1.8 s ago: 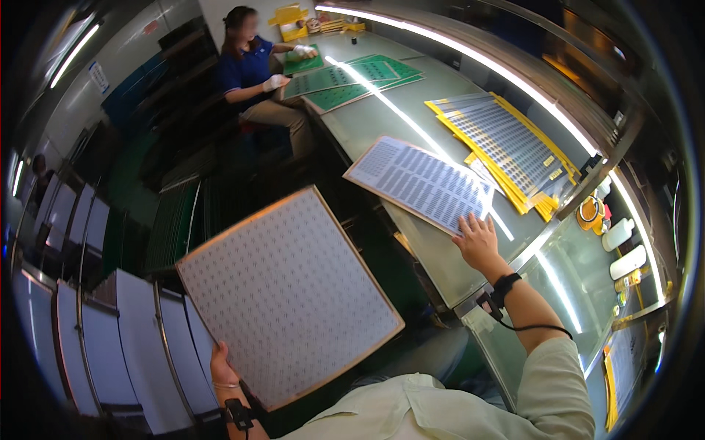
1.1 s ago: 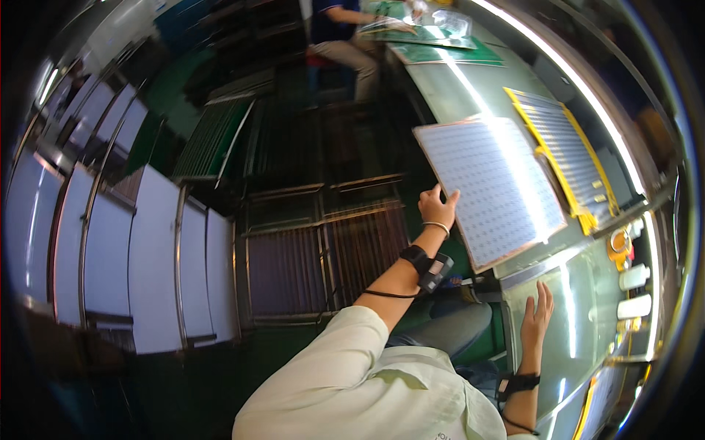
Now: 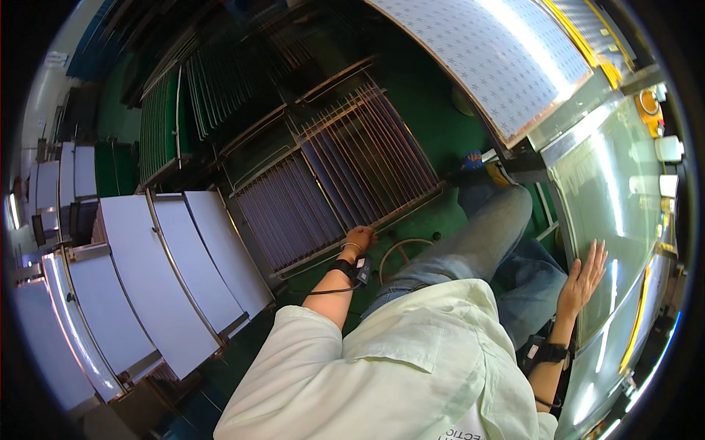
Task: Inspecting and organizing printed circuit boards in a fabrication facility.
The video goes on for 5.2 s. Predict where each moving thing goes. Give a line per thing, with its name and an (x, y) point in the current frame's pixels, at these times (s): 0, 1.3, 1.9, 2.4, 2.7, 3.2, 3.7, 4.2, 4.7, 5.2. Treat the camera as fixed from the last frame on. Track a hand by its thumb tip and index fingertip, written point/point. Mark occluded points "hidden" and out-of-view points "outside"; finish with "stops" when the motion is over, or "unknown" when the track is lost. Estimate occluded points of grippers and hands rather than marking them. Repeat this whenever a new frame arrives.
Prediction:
copper-edged pale blue circuit board: (501, 49) (501, 49) (501, 49) (501, 49) (501, 49) (501, 49) (501, 49) (501, 49) (501, 49) (505, 32)
copper-edged pale blue circuit board: hidden hidden hidden (359, 151) (303, 162) (276, 161) (353, 120) (476, 109) (588, 231) (576, 227)
clear film with cross pattern: (501, 49) (501, 49) (501, 49) (501, 49) (501, 49) (501, 49) (501, 49) (501, 49) (501, 49) (509, 32)
left hand: (371, 232)/(373, 233) (384, 173)/(375, 175) (377, 161)/(370, 165) (369, 155)/(365, 158) (247, 153)/(252, 164) (117, 244)/(131, 252) (187, 178)/(216, 173) (344, 132)/(367, 127) (549, 290)/(550, 282) (441, 80)/(458, 100)
right hand: (583, 260)/(597, 241) (583, 258)/(597, 240) (583, 258)/(597, 241) (583, 259)/(598, 242) (531, 254)/(528, 242) (454, 205)/(426, 190) (550, 237)/(520, 193) (602, 270)/(590, 239) (635, 310)/(631, 305) (633, 287)/(630, 285)

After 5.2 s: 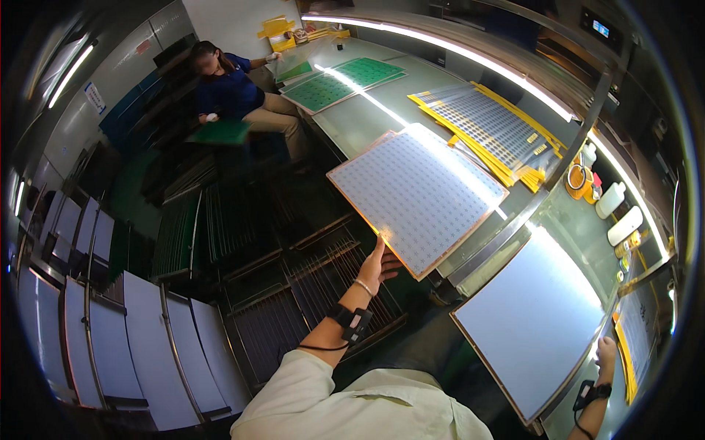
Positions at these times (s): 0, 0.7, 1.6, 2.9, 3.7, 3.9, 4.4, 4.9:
copper-edged pale blue circuit board: (419, 198) (401, 171) (409, 227) (400, 206) (426, 198) stops
clear film with cross pattern: (419, 198) (401, 171) hidden hidden hidden hidden hidden hidden
clear film with dense dot pattern: hidden hidden (407, 228) (411, 186) (511, 331) (520, 337) (533, 309) (519, 280)
left hand: (380, 240)/(397, 251) (383, 161)/(396, 171) (366, 246)/(378, 242) (354, 226)/(370, 225) (439, 292)/(440, 287) (443, 292)/(444, 287) (483, 288)/(492, 282) (459, 276)/(467, 269)
right hand: (603, 338)/(599, 339) (467, 214)/(459, 189) (409, 312)/(421, 288) (512, 235)/(508, 223) (565, 389)/(564, 399) (494, 435)/(490, 436) (540, 404)/(547, 395) (560, 356)/(561, 347)

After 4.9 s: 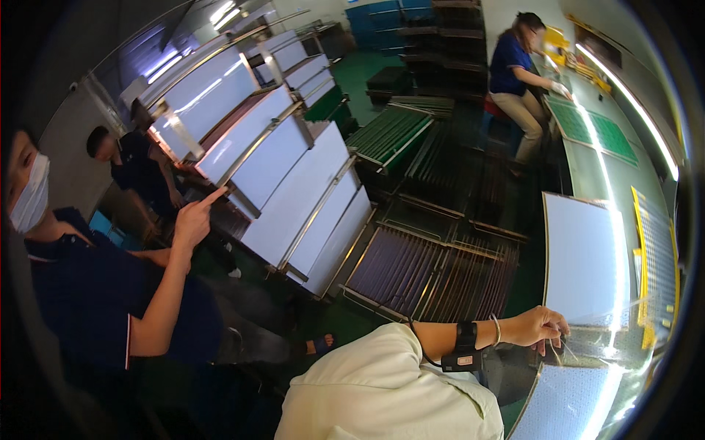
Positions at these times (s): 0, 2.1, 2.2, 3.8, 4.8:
clear film with dense dot pattern: (573, 390) (574, 386) (574, 388) outside outside
left hand: (558, 333)/(565, 335) (553, 319)/(561, 319) (555, 320)/(562, 320) (611, 363)/(614, 364) (607, 364)/(606, 365)

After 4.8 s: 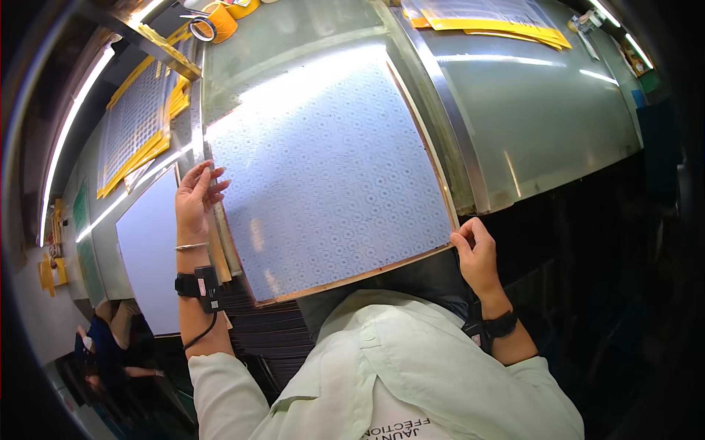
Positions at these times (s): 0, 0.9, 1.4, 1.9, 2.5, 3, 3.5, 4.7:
copper-edged pale blue circuit board: (149, 253) (149, 253) (149, 253) (149, 253) (149, 253) (149, 253) (149, 253) (144, 271)
copper-edged pale blue circuit board: (328, 176) (328, 176) (328, 176) (334, 181) (326, 181) (325, 183) (319, 189) (331, 199)
clear film with dense dot pattern: (328, 178) (325, 182) (316, 179) (326, 178) (320, 181) (319, 191) (314, 197) hidden
left hand: (206, 169)/(212, 163) (222, 140)/(219, 127) (224, 143)/(217, 133) (227, 143)/(215, 132) (236, 150)/(207, 142) (269, 289)/(276, 296) (263, 292)/(278, 297) (193, 332)/(190, 319)

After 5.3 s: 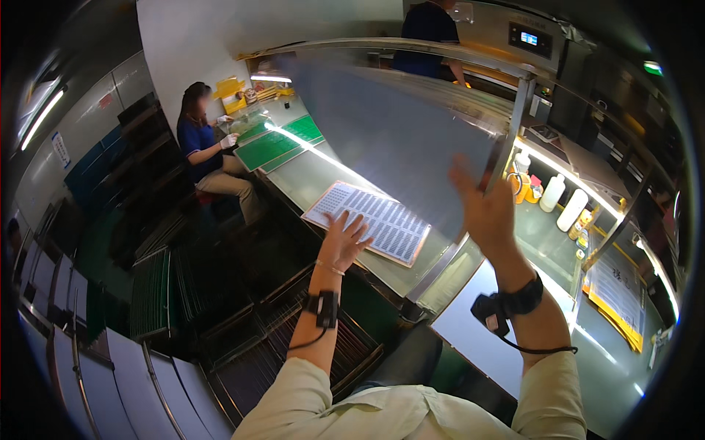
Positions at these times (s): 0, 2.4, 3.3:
copper-edged pale blue circuit board: (391, 137) (255, 339) (304, 336)
clear film with cross pattern: (391, 137) (539, 306) (542, 332)
left hand: (333, 216)/(359, 215) (243, 348)/(241, 345) (309, 345)/(304, 341)
right hand: (455, 188)/(446, 187) (624, 324)/(621, 320) (584, 381)/(583, 379)

